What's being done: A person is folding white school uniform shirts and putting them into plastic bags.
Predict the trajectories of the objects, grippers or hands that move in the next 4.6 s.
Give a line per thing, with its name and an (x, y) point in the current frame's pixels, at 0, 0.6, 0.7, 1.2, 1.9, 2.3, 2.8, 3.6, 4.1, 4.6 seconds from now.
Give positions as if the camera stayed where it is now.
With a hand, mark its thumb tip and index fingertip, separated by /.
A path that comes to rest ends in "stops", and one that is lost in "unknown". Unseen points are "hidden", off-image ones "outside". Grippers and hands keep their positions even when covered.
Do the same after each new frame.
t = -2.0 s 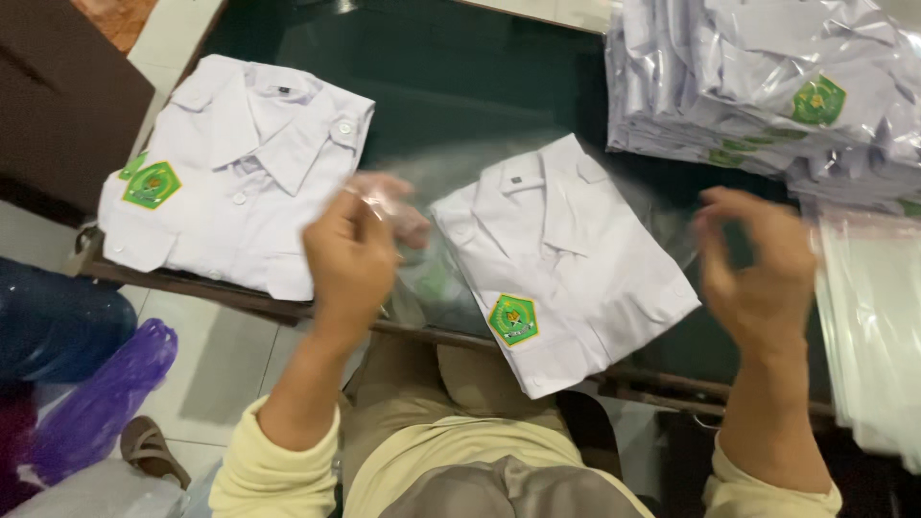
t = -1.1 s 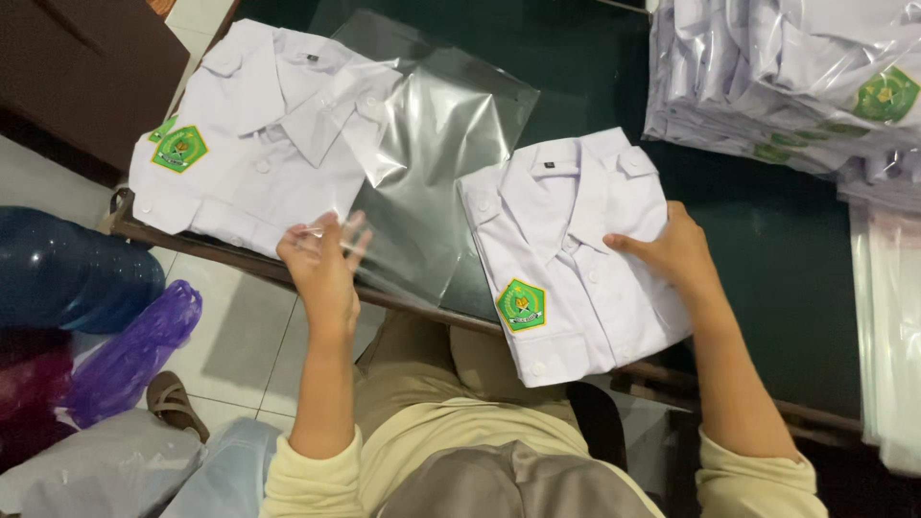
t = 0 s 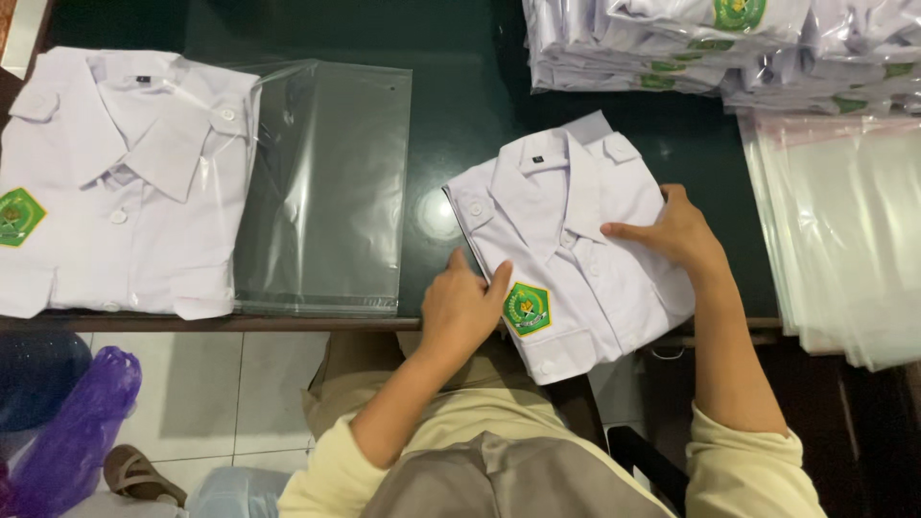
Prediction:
folded white uniform shirt with green badge: (570, 252) (579, 251) (574, 251) (560, 251) (622, 256) (652, 275) (591, 302) (593, 337) (593, 314) (579, 269)
clear plastic bag: (319, 187) (319, 187) (319, 187) (319, 187) (326, 213) (383, 190) (393, 174) (416, 181) (447, 186) (560, 191)
left hand: (513, 272)/(463, 264) (546, 264)/(507, 240) (545, 266)/(510, 243) (549, 294)/(540, 262) (329, 330)/(364, 306) (462, 265)/(474, 234) (485, 229)/(486, 223) (486, 224)/(502, 203) (552, 282)/(570, 254) (645, 352)/(660, 325)
right hand: (606, 234)/(666, 200) (593, 256)/(622, 226) (567, 283)/(597, 221) (539, 280)/(579, 215) (613, 270)/(622, 240) (662, 271)/(662, 259) (659, 241)/(588, 249) (580, 323)/(566, 305) (596, 335)/(587, 306) (616, 312)/(617, 290)

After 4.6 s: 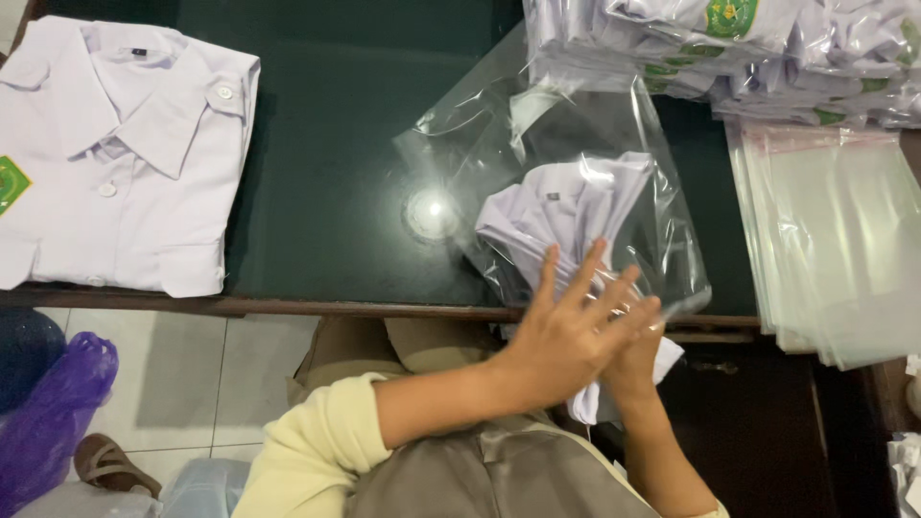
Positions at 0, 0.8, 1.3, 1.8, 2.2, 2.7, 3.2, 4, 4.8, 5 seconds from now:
folded white uniform shirt with green badge: (576, 266) (600, 297) (602, 272) (548, 238) (560, 243) (564, 236) (553, 213) (524, 239) (445, 166) (446, 162)
clear plastic bag: (561, 187) (623, 248) (613, 273) (562, 239) (567, 243) (564, 232) (554, 212) (526, 238) (449, 171) (450, 169)
left hand: (639, 344)/(654, 318) (535, 252)/(500, 199) (553, 321)/(541, 276) (501, 311)/(523, 301) (528, 319)/(530, 306) (545, 319)/(533, 328) (522, 296)/(519, 307) (496, 323)/(490, 314) (468, 317)/(447, 246) (439, 297)/(449, 247)
right hand: (609, 310)/(611, 288) (617, 293)/(629, 275) (611, 269)/(621, 256) (601, 210)/(618, 193) (575, 259)/(591, 213) (487, 274)/(475, 236) (475, 224)/(467, 194) (508, 372)/(523, 294) (521, 295)/(507, 277) (557, 262)/(568, 238)

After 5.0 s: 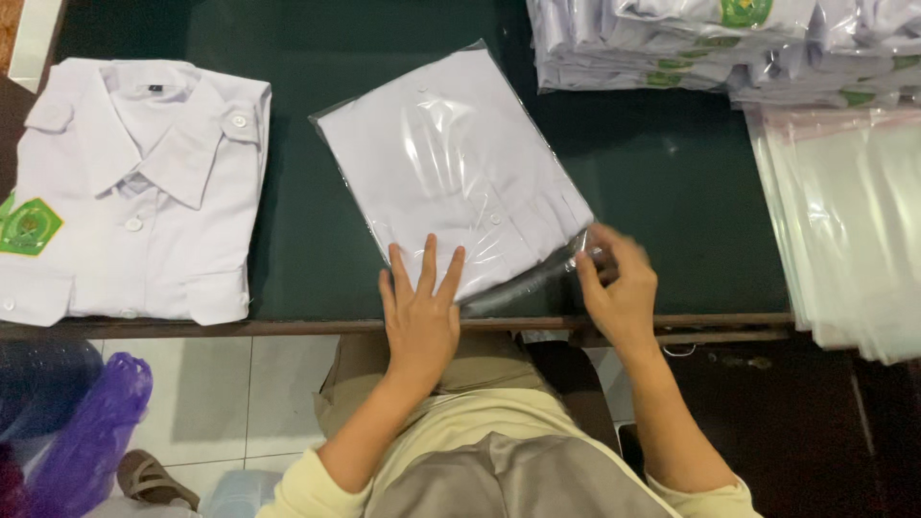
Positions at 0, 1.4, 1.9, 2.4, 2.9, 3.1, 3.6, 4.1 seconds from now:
folded white uniform shirt with green badge: (453, 173) (439, 146) (437, 141) (446, 151) (458, 176) (462, 188) (467, 194) (472, 191)
clear plastic bag: (458, 178) (439, 151) (438, 146) (446, 155) (458, 176) (462, 188) (467, 194) (472, 191)
left hand: (454, 308)/(462, 258) (495, 240)/(507, 226) (468, 252)/(471, 248) (461, 270)/(461, 266) (460, 296)/(459, 295) (470, 313)/(467, 310) (420, 328)/(423, 310) (425, 360)/(418, 320)
right hand: (572, 266)/(582, 241) (570, 247)/(564, 248) (589, 235)/(561, 241) (565, 241)/(563, 246) (570, 266)/(572, 264) (569, 284)/(575, 281) (573, 275)/(578, 275) (619, 270)/(587, 277)

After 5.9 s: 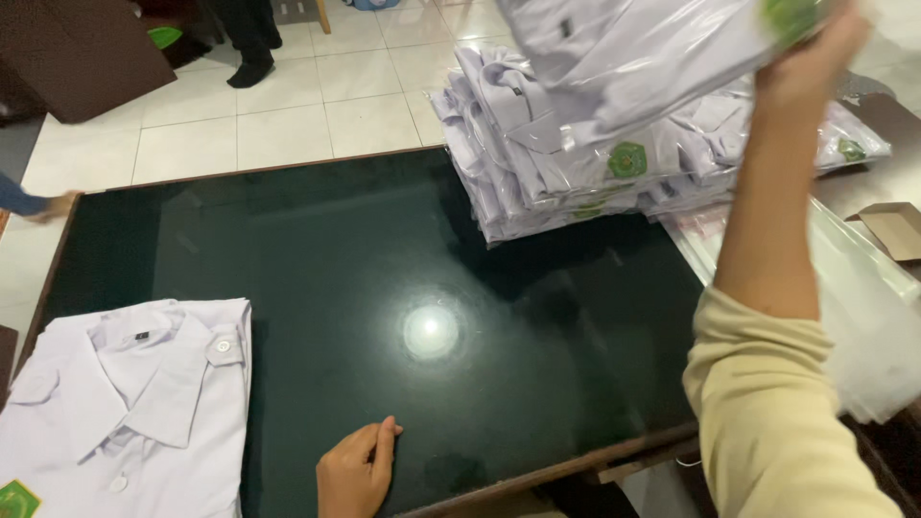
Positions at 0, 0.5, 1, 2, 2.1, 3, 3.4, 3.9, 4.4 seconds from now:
folded white uniform shirt with green badge: hidden (603, 107) (561, 122) hidden hidden (473, 250) stops
clear plastic bag: hidden (603, 107) (561, 122) hidden hidden (473, 250) stops
folded white uniform shirt with green badge: (129, 420) (129, 420) (129, 420) (100, 464) (91, 467) (492, 365) (500, 370) stops
left hand: (391, 432)/(400, 443) (395, 430)/(401, 445) (394, 432)/(401, 446) outside outside (465, 449)/(441, 398) (475, 431)/(444, 381) (404, 433)/(416, 420) (411, 436)/(423, 423)

